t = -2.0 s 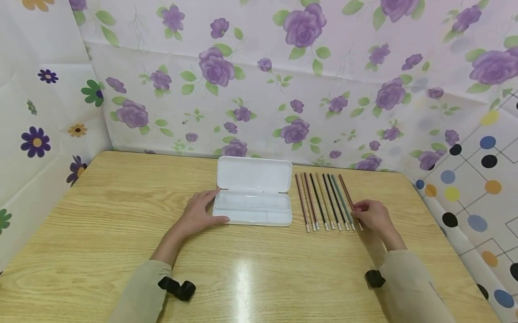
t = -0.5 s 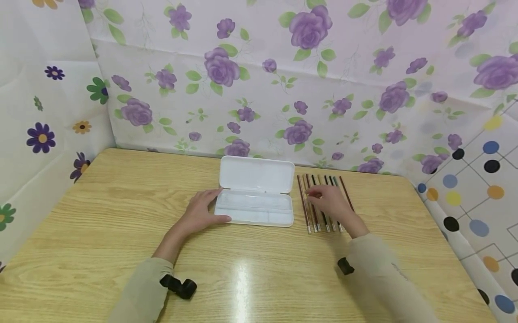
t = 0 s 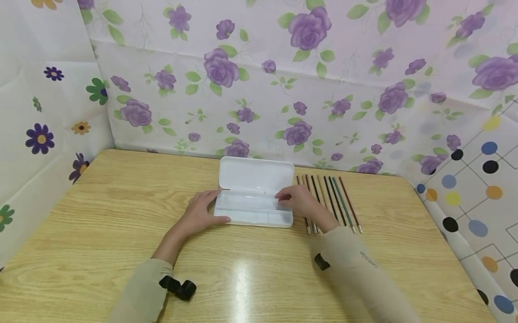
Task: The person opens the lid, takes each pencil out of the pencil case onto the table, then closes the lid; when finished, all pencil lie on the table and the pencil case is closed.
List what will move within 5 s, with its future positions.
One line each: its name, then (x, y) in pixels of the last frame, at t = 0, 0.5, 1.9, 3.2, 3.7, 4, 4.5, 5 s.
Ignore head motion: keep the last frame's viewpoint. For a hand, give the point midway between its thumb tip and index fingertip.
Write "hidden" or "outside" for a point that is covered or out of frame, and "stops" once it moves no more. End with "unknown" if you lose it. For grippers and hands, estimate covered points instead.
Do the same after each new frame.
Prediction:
teal pencil: hidden hidden (250, 193) (336, 181) (353, 191) (356, 197) (357, 203) (356, 204)
right hand: (274, 200) (263, 206) (262, 200) (331, 185) (348, 194) (351, 198) (352, 205) (350, 203)

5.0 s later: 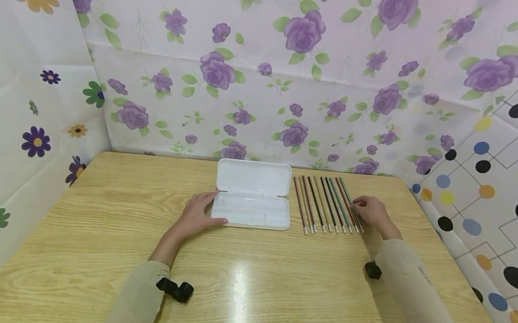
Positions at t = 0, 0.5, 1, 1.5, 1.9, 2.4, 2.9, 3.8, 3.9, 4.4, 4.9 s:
white plastic pencil case: (253, 195) (253, 195) (253, 195) (253, 195) (252, 195) (252, 199) (251, 205) (249, 210) stops
right hand: (347, 203) (339, 187) (312, 177) (288, 165) (284, 164) (279, 177) (276, 188) (264, 210) (264, 212) (262, 217) (262, 220)

